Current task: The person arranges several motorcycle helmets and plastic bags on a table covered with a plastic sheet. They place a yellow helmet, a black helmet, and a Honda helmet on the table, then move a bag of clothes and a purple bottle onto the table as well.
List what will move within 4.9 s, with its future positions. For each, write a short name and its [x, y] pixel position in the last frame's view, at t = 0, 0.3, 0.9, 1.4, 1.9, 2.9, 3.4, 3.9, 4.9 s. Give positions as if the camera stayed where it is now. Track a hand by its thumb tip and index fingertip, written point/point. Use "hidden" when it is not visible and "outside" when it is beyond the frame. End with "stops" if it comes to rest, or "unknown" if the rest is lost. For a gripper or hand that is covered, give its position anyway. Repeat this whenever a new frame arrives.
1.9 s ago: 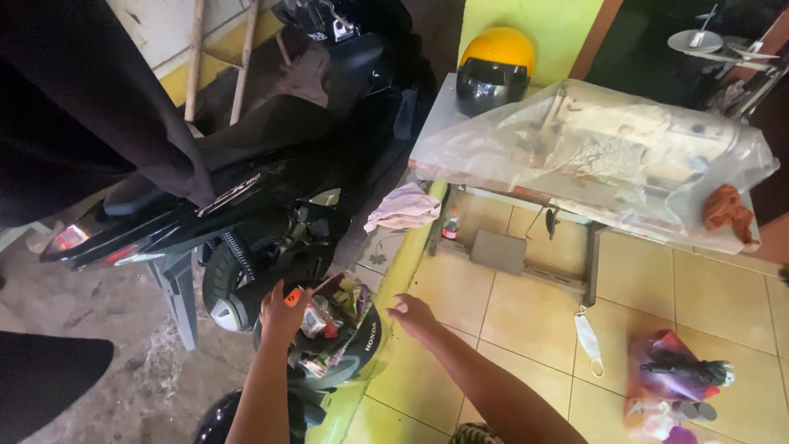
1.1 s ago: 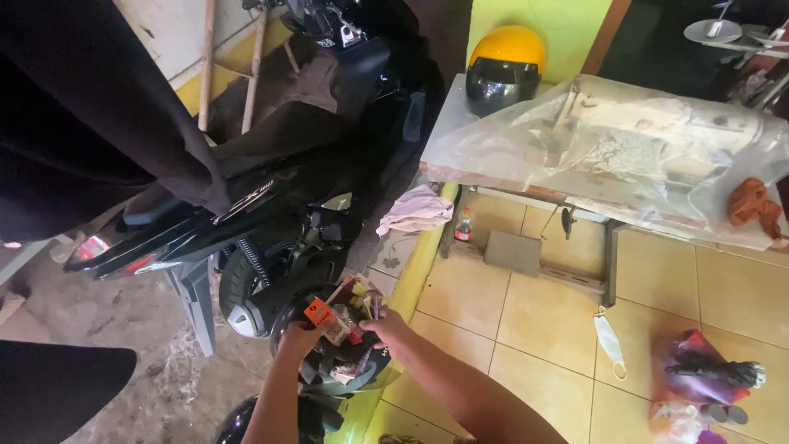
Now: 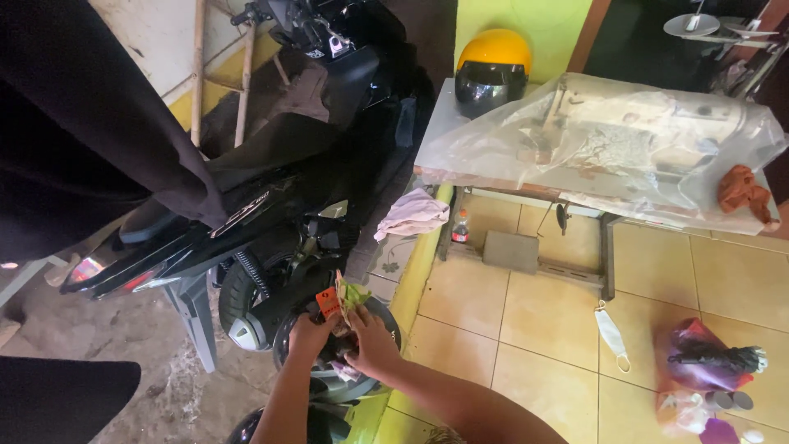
bundle of packets and dark items: [341, 314] [364, 296] [501, 233] [619, 190] [632, 164] [579, 154] [585, 130] [583, 112] hidden
clear plastic sheet: [598, 152] [598, 152] [598, 152] [598, 152] [598, 152] [586, 103] [611, 79] [613, 81] [582, 157]
left hand: [340, 313]/[322, 316] [364, 296]/[345, 300] [479, 247]/[471, 256] [563, 204]/[567, 221] [557, 199]/[559, 208] [577, 115]/[583, 125] [589, 93]/[585, 110] [584, 98]/[589, 107] [453, 153]/[450, 152]
right hand: [345, 357]/[350, 308] [355, 358]/[372, 289] [472, 296]/[483, 248] [571, 262]/[598, 219] [594, 227]/[623, 203] [550, 223]/[573, 204] [563, 168]/[573, 167] [551, 161]/[580, 150] [553, 177]/[562, 163]

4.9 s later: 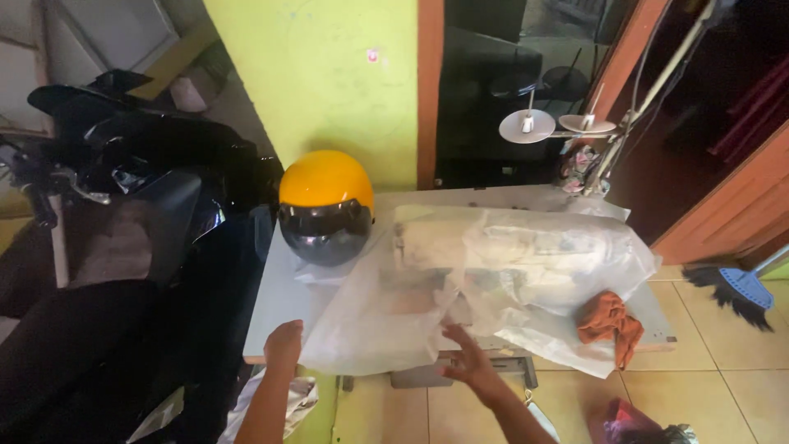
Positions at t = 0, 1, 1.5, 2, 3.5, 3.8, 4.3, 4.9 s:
clear plastic sheet: [469, 290] [420, 300] [402, 293] [440, 312] stops
orange cloth: [608, 323] [608, 323] [608, 323] [594, 314] [615, 318] stops
left hand: [306, 328]/[305, 322] [228, 309]/[209, 305] [283, 283]/[271, 268] [460, 351]/[475, 327] [453, 396]/[457, 363] [456, 408]/[456, 371] outside/[442, 414] outside
right hand: [437, 366]/[444, 328] [448, 367]/[445, 376] [493, 368]/[499, 372] [570, 343]/[552, 308] [572, 363]/[565, 325] [560, 372]/[553, 344] [528, 434]/[518, 413] outside

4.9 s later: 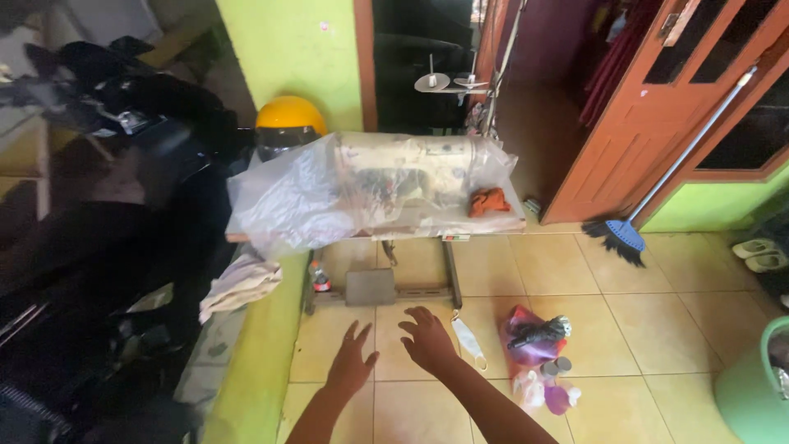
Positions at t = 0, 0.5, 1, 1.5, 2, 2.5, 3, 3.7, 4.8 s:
glossy black helmet: hidden outside outside outside outside outside outside outside [383, 112]
left hand: [376, 352]/[369, 321] outside/[331, 416] outside outside outside outside outside [341, 441]/[350, 432] [332, 126]/[345, 146]
right hand: [403, 336]/[400, 324] [368, 435]/[363, 419] outside outside outside outside outside outside/[445, 430] [404, 143]/[404, 133]

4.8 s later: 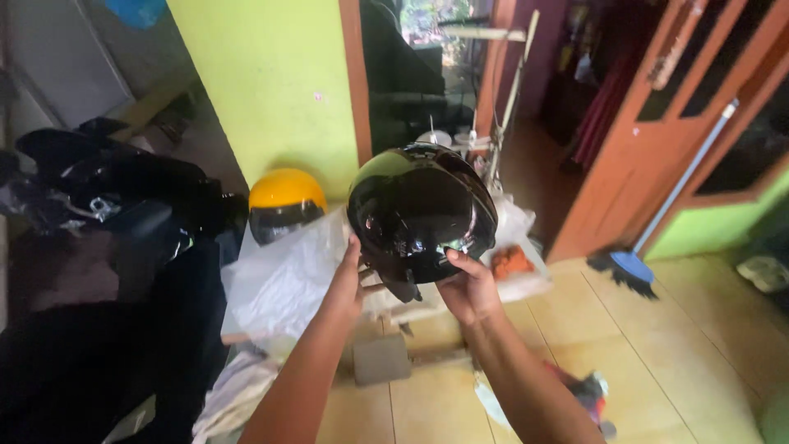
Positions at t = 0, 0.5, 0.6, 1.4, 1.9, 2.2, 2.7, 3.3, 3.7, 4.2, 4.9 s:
glossy black helmet: [422, 216] [380, 112] [376, 112] [364, 156] [363, 160] [362, 172] [363, 171] [359, 164] [359, 179] [361, 182] [371, 183]
left hand: [355, 231]/[364, 242] [322, 119]/[319, 133] [320, 113]/[318, 128] [348, 156]/[330, 155] [343, 165]/[351, 138] [341, 167]/[345, 143] [346, 167]/[349, 138] [352, 185]/[360, 162] [339, 168]/[333, 166] [345, 176]/[329, 175] [241, 183]/[235, 195]
right hand: [448, 247]/[444, 232] [395, 148]/[392, 135] [388, 144]/[383, 134] [366, 159]/[370, 158] [363, 152]/[363, 159] [344, 188]/[348, 194] [388, 188]/[388, 189] [370, 142]/[387, 155] [369, 174]/[388, 174] [369, 181]/[388, 182] [305, 198]/[306, 193]

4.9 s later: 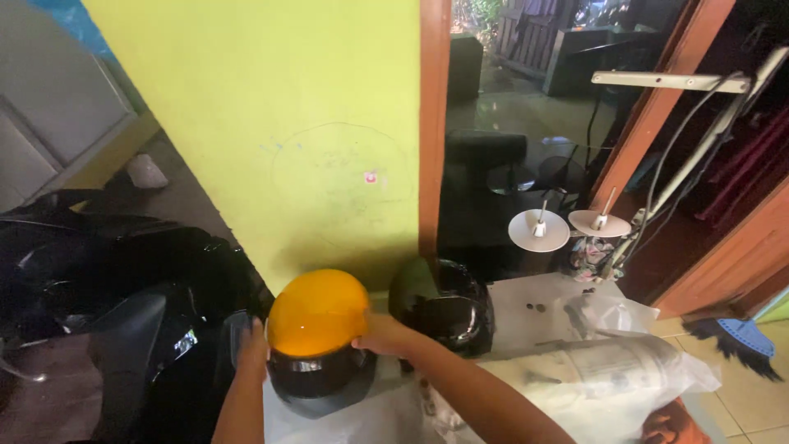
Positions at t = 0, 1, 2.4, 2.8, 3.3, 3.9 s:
yellow helmet: [320, 337] [323, 334] [347, 419] stops
left hand: [260, 317]/[252, 325] [272, 329]/[270, 337] outside outside outside outside
right hand: [355, 344]/[355, 328] [355, 351]/[368, 306] outside outside outside outside

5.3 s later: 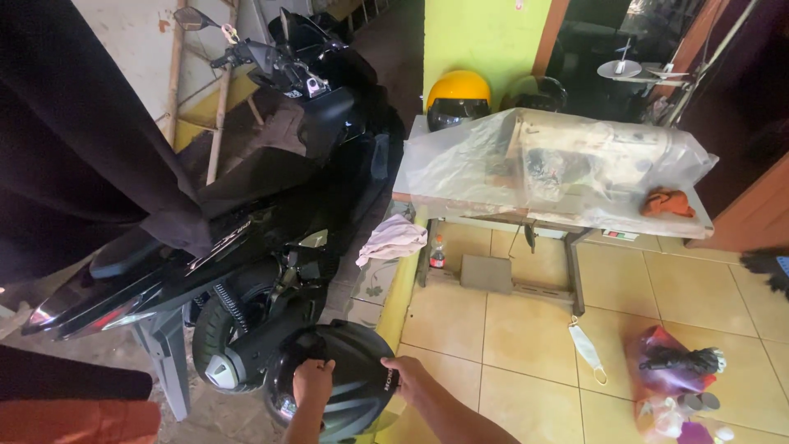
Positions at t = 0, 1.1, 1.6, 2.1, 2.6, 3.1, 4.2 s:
matte black Honda helmet: [335, 380] [459, 209] [499, 106] [476, 37] outside [439, 10] [433, 43]
left hand: [333, 359]/[325, 364] [394, 223]/[383, 220] [437, 134]/[441, 143] [419, 55]/[431, 72] outside/[403, 19] outside/[398, 18] [405, 27]/[398, 35]
right hand: [379, 360]/[384, 362] [509, 222]/[500, 207] [541, 124]/[539, 108] [494, 50]/[502, 37] [444, 16]/[452, 6] [437, 39]/[441, 32] [448, 33]/[475, 26]

